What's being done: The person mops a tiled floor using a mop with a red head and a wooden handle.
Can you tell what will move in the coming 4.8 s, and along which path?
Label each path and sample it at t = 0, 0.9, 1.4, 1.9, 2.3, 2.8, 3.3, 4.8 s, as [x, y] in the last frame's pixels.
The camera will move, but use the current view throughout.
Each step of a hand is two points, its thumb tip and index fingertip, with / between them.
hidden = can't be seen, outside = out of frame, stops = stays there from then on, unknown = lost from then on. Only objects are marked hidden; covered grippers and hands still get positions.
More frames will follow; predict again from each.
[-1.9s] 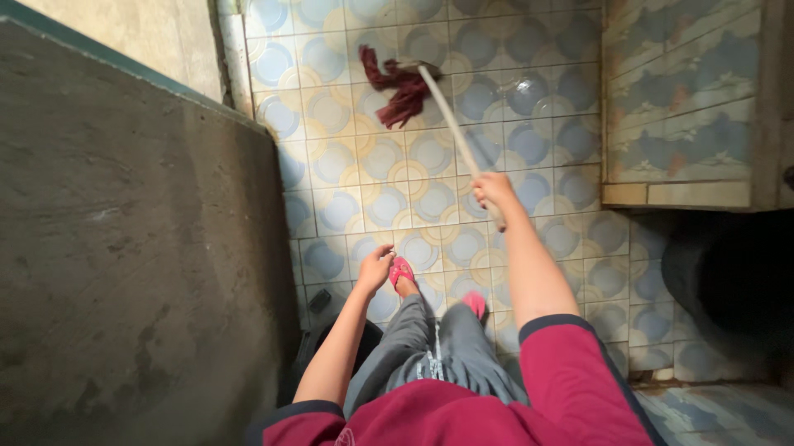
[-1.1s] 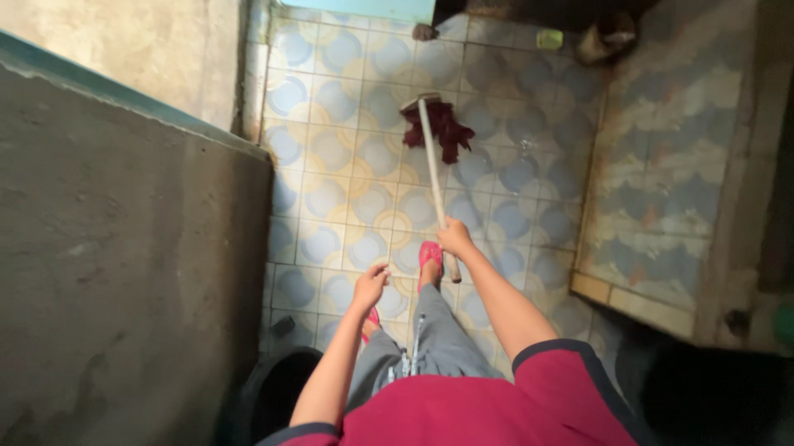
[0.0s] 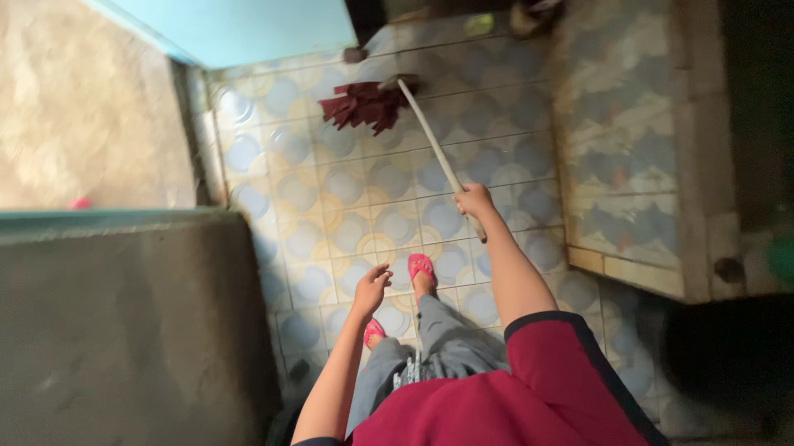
red cloth mop with wooden handle: [419, 120] [615, 139] [613, 168] [598, 96] [582, 52] [625, 107] [684, 201] [748, 232]
left hand: [387, 273]/[389, 263] [498, 237]/[499, 230] [518, 228]/[518, 222] [506, 233]/[505, 227] [506, 228]/[506, 220] [522, 219]/[524, 211] [558, 237]/[558, 232] [583, 258]/[583, 254]
right hand: [453, 195]/[454, 196] [599, 224]/[597, 228] [591, 266]/[592, 265] [590, 186]/[591, 185] [580, 137]/[582, 123] [612, 215]/[619, 198] [631, 290]/[626, 298] [700, 276]/[690, 279]

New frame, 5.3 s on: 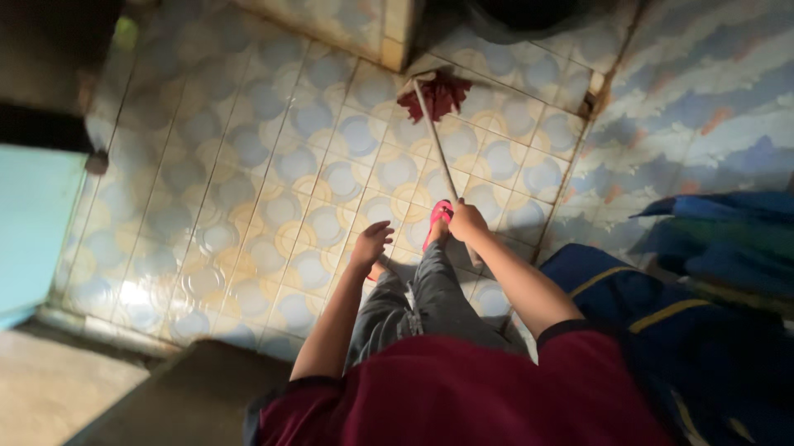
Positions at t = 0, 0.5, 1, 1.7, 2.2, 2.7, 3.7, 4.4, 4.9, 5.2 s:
red cloth mop with wooden handle: [435, 136] [341, 247] [273, 401] [275, 411] [314, 267] [320, 188] [273, 116] [355, 108] [350, 106] [312, 80]
left hand: [387, 231]/[389, 223] [362, 315]/[362, 302] [339, 432]/[339, 417] [343, 409]/[347, 407] [393, 296]/[388, 297] [393, 222]/[385, 224] [358, 238]/[350, 235] [365, 212]/[364, 204] [385, 181]/[386, 173] [377, 154]/[380, 145]
right hand: [453, 217]/[462, 203] [414, 303]/[409, 279] [366, 429]/[354, 403] [356, 425]/[357, 430] [389, 318]/[388, 326] [389, 235]/[389, 248] [332, 145]/[345, 153] [420, 154]/[425, 160] [413, 170]/[416, 174] [393, 162]/[392, 163]

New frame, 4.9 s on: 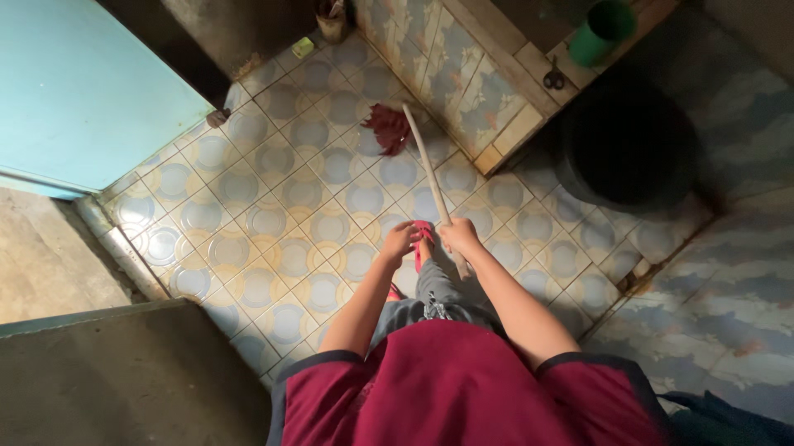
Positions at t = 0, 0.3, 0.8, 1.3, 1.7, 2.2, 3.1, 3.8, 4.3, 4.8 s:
red cloth mop with wooden handle: [421, 154] [409, 119] [397, 180] [399, 182] [382, 183] [333, 181] [436, 207] [422, 278] [355, 257] [329, 249]
left hand: [414, 225]/[416, 220] [421, 201]/[426, 196] [429, 230]/[430, 235] [434, 234]/[437, 237] [416, 237]/[410, 235] [371, 287]/[357, 276] [416, 293]/[412, 283] [404, 370]/[405, 355] [381, 426]/[377, 412] [362, 439]/[360, 425]
right hand: [441, 229]/[442, 234] [433, 213]/[431, 214] [422, 243]/[424, 248] [432, 260]/[432, 258] [421, 269]/[418, 262] [384, 241]/[384, 226] [479, 283]/[475, 279] [481, 371]/[485, 374] [419, 328]/[426, 328] [391, 310]/[402, 318]

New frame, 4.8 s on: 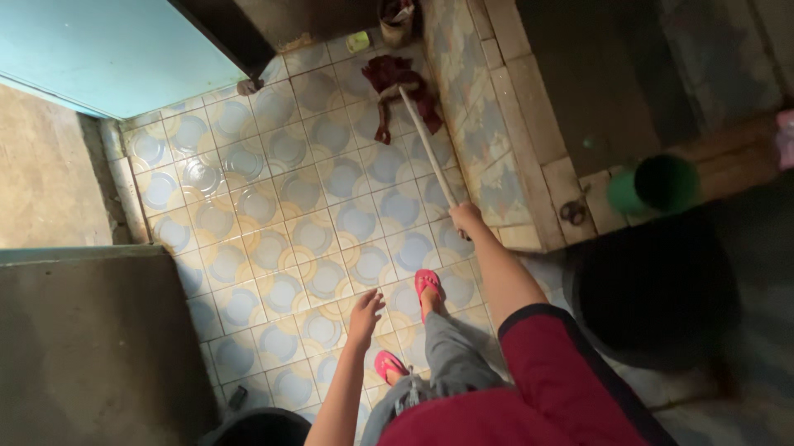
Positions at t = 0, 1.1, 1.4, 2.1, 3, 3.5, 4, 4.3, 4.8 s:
red cloth mop with wooden handle: [418, 126] [452, 201] [443, 164] [425, 107] [437, 200] [407, 191] [365, 150] [353, 147] [343, 215]
left hand: [378, 295]/[377, 287] [394, 282]/[395, 273] [380, 278]/[381, 271] [371, 282]/[366, 271] [388, 290]/[387, 278] [356, 311]/[357, 299] [310, 317]/[310, 305] [300, 316]/[301, 306] [301, 342]/[301, 329]
right hand: [446, 208]/[452, 220] [465, 302]/[468, 304] [457, 258]/[458, 262] [444, 181]/[449, 188] [461, 310]/[469, 305] [430, 285]/[439, 286] [378, 225]/[387, 227] [366, 228]/[376, 226] [363, 307]/[372, 300]

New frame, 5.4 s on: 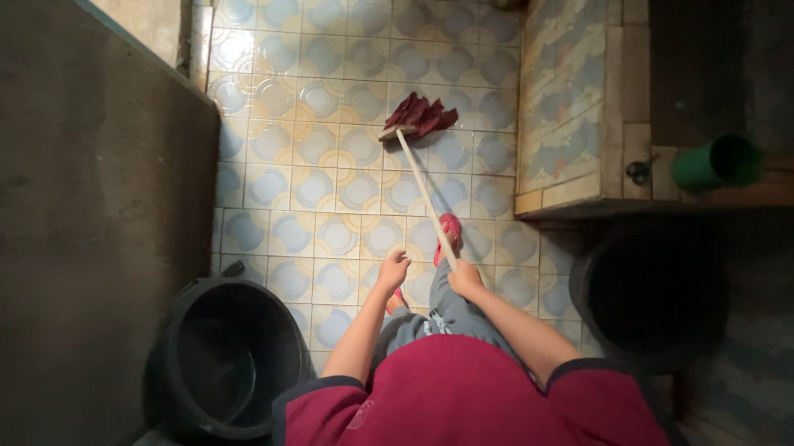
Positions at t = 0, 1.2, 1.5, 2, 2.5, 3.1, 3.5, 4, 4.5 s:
red cloth mop with wooden handle: [417, 173] [391, 45] [394, 73] [395, 147] [401, 106] [371, 34] [374, 59] [396, 107] [401, 132]
left hand: [411, 256]/[407, 247] [363, 230]/[359, 225] [372, 234]/[368, 228] [379, 232]/[374, 225] [382, 214]/[379, 208] [361, 222]/[358, 220] [377, 214]/[374, 211] [421, 197]/[410, 174] [464, 198]/[465, 186]
right hand: [448, 269]/[451, 264] [410, 114]/[411, 120] [415, 157]/[418, 160] [427, 241]/[432, 231] [431, 191]/[434, 191] [395, 99]/[398, 102] [407, 139]/[409, 137] [433, 193]/[437, 181] [463, 210]/[464, 203]

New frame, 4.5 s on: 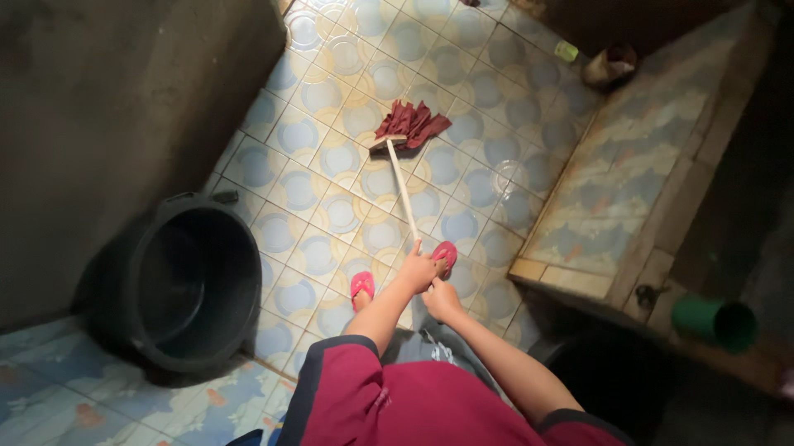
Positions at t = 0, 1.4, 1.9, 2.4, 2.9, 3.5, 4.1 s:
red cloth mop with wooden handle: [402, 188] [384, 147] [370, 122] [374, 156] [365, 148] [349, 144] [346, 154]
left hand: [430, 278]/[436, 266] [430, 243]/[430, 239] [417, 191]/[416, 191] [435, 233]/[435, 232] [420, 212]/[421, 208] [420, 201]/[417, 199] [417, 213]/[419, 214]
right hand: [423, 291]/[427, 283] [433, 252]/[436, 245] [414, 199]/[417, 196] [435, 246]/[437, 235] [419, 218]/[425, 218] [414, 208]/[420, 206] [418, 224]/[422, 221]

